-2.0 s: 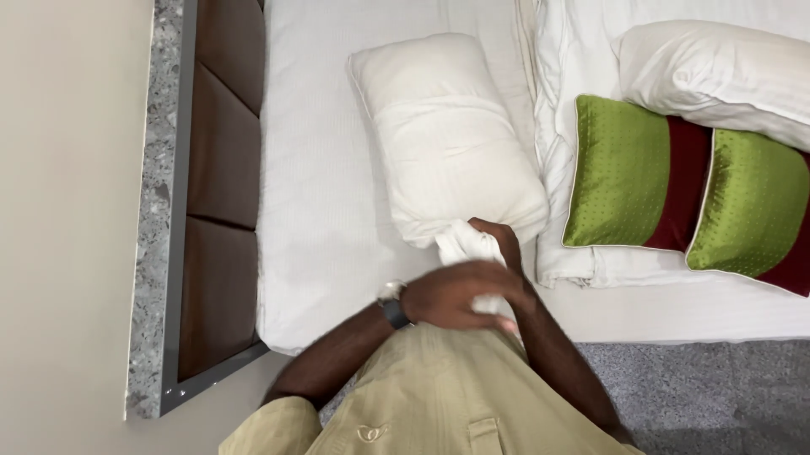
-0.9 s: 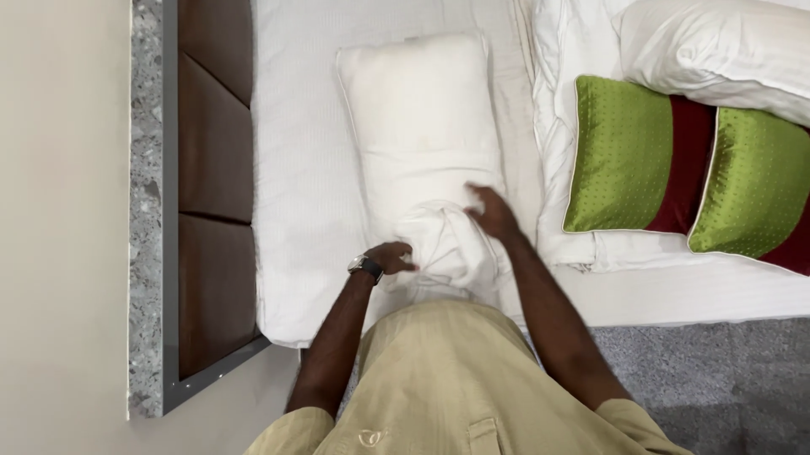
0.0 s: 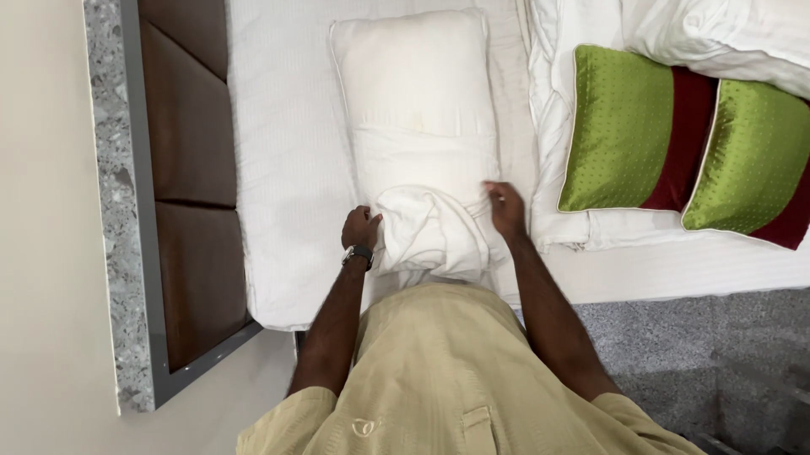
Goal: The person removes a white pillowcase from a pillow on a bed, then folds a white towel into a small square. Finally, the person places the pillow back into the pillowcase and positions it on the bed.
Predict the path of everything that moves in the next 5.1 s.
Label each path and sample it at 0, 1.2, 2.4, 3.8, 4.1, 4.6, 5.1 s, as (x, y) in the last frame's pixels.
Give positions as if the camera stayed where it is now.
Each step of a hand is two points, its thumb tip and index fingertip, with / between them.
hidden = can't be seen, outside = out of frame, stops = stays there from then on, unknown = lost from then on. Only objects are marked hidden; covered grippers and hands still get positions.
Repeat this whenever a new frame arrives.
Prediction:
plain white pillow: (418, 126) (431, 144) (429, 113) (382, 118) (372, 126) (373, 130) (377, 132)
white pillowcase: (428, 209) (431, 222) (429, 193) (402, 196) (395, 201) (394, 206) (391, 212)
left hand: (381, 217)/(367, 211) (384, 260)/(371, 224) (395, 238)/(392, 230) (365, 173)/(345, 140) (383, 217)/(354, 168) (389, 246)/(357, 195) (365, 229)/(366, 225)
right hand: (483, 193)/(478, 191) (495, 235)/(494, 253) (404, 278)/(400, 259) (429, 240)/(426, 205) (430, 237)/(427, 211) (441, 238)/(441, 238) (431, 250)/(433, 252)

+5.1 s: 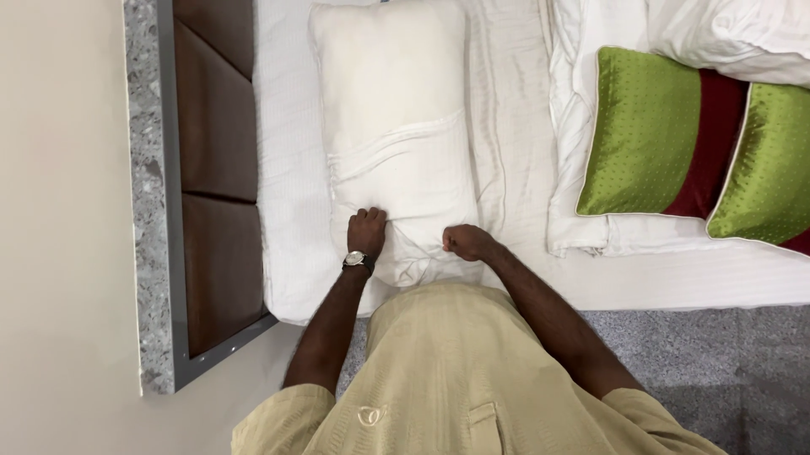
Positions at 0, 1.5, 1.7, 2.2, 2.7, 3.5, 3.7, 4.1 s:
plain white pillow: (396, 124) (373, 98) (395, 87) (452, 87) (450, 87) (425, 89) (434, 96) (420, 98)
white pillowcase: (408, 205) (380, 157) (406, 160) (453, 161) (448, 171) (442, 204) (446, 209) (434, 206)
left hand: (380, 220)/(381, 217) (415, 249)/(372, 220) (413, 239)/(384, 214) (425, 199)/(422, 180) (446, 192)/(434, 201) (439, 209)/(431, 207) (442, 207)/(433, 207) (415, 247)/(406, 249)
right hand: (446, 244)/(448, 247) (423, 221)/(412, 222) (404, 277)/(415, 280) (437, 240)/(442, 246) (453, 240)/(450, 239) (463, 216)/(466, 217) (466, 214)/(473, 209) (472, 218)/(487, 179)

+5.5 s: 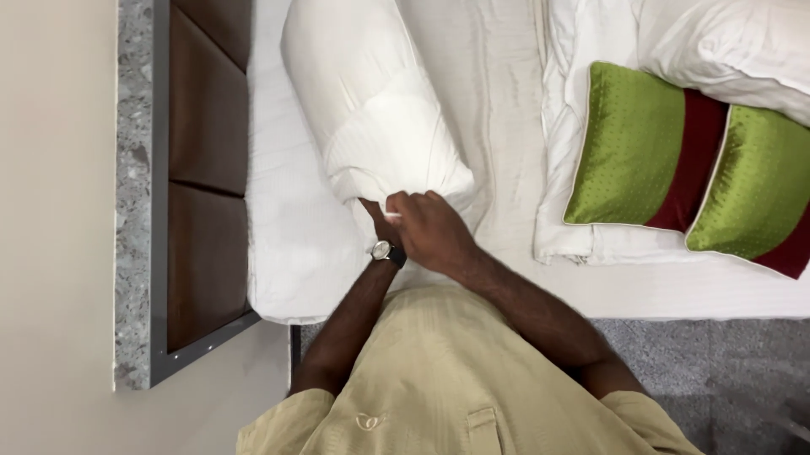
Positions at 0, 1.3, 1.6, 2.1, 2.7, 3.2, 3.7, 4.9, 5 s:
plain white pillow: (370, 88) (414, 89) (375, 108) (372, 111) (368, 112) (374, 127) stops
white pillowcase: (402, 158) (423, 178) (425, 190) (415, 185) (425, 203) (429, 222) (431, 226) (436, 238) (436, 236)
left hand: (402, 214)/(379, 199) (434, 256)/(407, 206) (404, 256)/(428, 235) (364, 189)/(358, 170) (377, 223)/(377, 224) (387, 251)/(385, 249) (374, 254)/(349, 250) (386, 293)/(375, 299) (388, 295)/(378, 299)
right hand: (391, 218)/(394, 210) (442, 248)/(423, 253) (400, 268)/(404, 270) (427, 220)/(424, 177) (448, 264)/(446, 252) (478, 204)/(487, 184) (470, 246)/(487, 250) (493, 270)/(486, 259) (492, 263)/(486, 256)

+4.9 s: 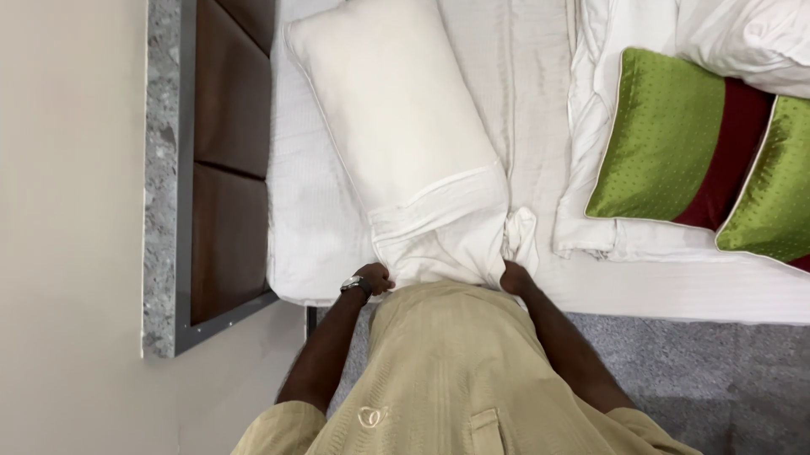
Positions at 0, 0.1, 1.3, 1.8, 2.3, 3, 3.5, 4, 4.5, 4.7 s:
plain white pillow: (396, 120) (393, 116) (377, 143) (377, 143) (377, 143) (377, 143) (377, 143) (373, 127) (434, 145) (477, 158)
white pillowcase: (449, 234) (449, 232) (518, 320) (472, 291) (451, 268) (468, 282) (453, 309) (500, 214) (540, 210) (540, 210)
left hand: (394, 284)/(383, 289) (396, 286)/(387, 290) (310, 243)/(307, 244) (267, 260)/(267, 261) (273, 284)/(258, 286) (265, 292)/(265, 294) (281, 284)/(276, 295) (360, 232)/(344, 227) (412, 248)/(386, 246) (427, 249)/(431, 242)
right hand: (505, 271)/(499, 259) (504, 263)/(498, 256) (511, 334)/(518, 330) (434, 304)/(453, 291) (421, 285)/(422, 287) (422, 313)/(424, 313) (503, 290)/(503, 282) (522, 268)/(527, 241) (517, 227)/(519, 223) (510, 224)/(507, 221)

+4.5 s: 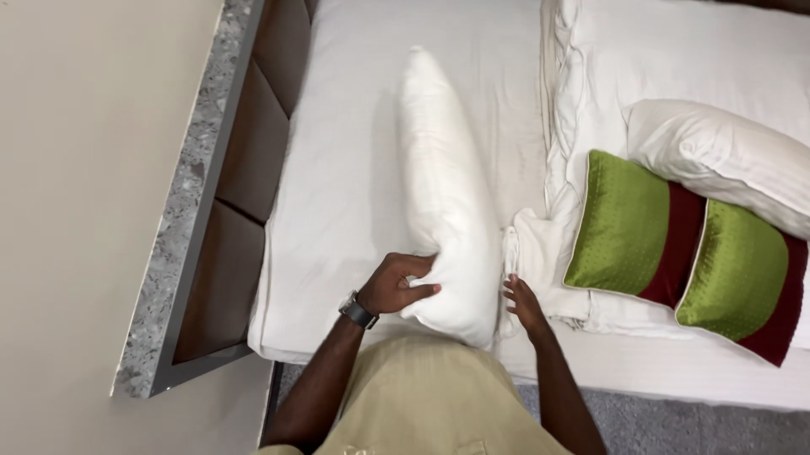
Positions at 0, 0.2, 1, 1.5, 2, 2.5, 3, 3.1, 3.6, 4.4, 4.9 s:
plain white pillow: (447, 202) (478, 215) (494, 202) (489, 187) (569, 108) (563, 14) (534, 106) stops
white pillowcase: (532, 259) (532, 259) (532, 259) (532, 259) (532, 259) (532, 259) (532, 259) (539, 262) (530, 210) (477, 235) (510, 237)
left hand: (431, 286)/(407, 284) (449, 282)/(449, 279) (495, 316)/(464, 244) (483, 296)/(444, 240) (514, 315)/(534, 238) (437, 193)/(445, 168) (364, 316)/(363, 310) (379, 297)/(380, 292) (425, 264)/(419, 256) (449, 255)/(443, 266) (382, 252)/(383, 250)
right hand: (511, 278)/(511, 277) (506, 274)/(502, 274) (496, 274)/(522, 264) (493, 267)/(507, 263) (538, 253)/(532, 234) (487, 158)/(490, 145) (521, 340)/(530, 337) (505, 325)/(535, 312) (516, 265)/(510, 247) (491, 256)/(485, 244) (559, 247)/(583, 225)

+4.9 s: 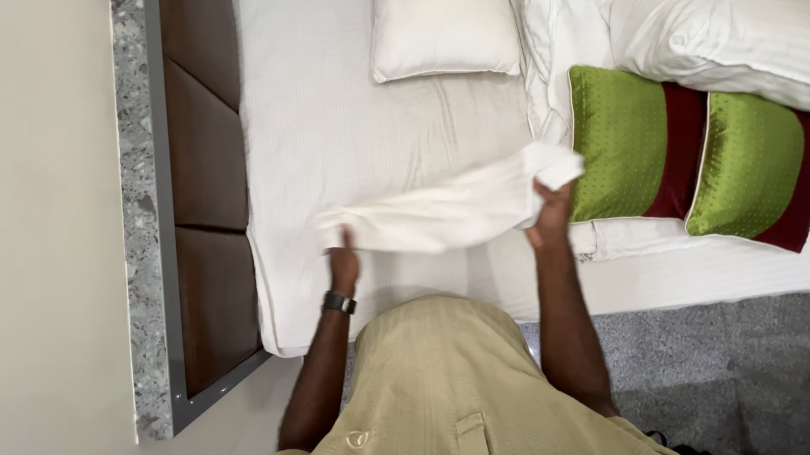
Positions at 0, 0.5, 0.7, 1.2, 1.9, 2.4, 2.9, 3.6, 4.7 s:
white pillowcase: (449, 209) (438, 197) (398, 198) (394, 198) (402, 202) (388, 204) (377, 184) (345, 194) (373, 205)
left hand: (352, 226)/(356, 221) (334, 222)/(319, 210) (441, 247)/(432, 212) (355, 213)/(355, 196) (445, 244)/(424, 198) (414, 240)/(406, 233) (433, 258)/(421, 228) (267, 192)/(265, 196) (278, 198)/(280, 190)
right hand: (530, 180)/(553, 148) (504, 201)/(520, 157) (444, 247)/(423, 232) (466, 231)/(445, 202) (463, 209)/(498, 171) (448, 259)/(441, 227) (434, 226)/(433, 215) (539, 183)/(534, 181) (473, 219)/(489, 216)

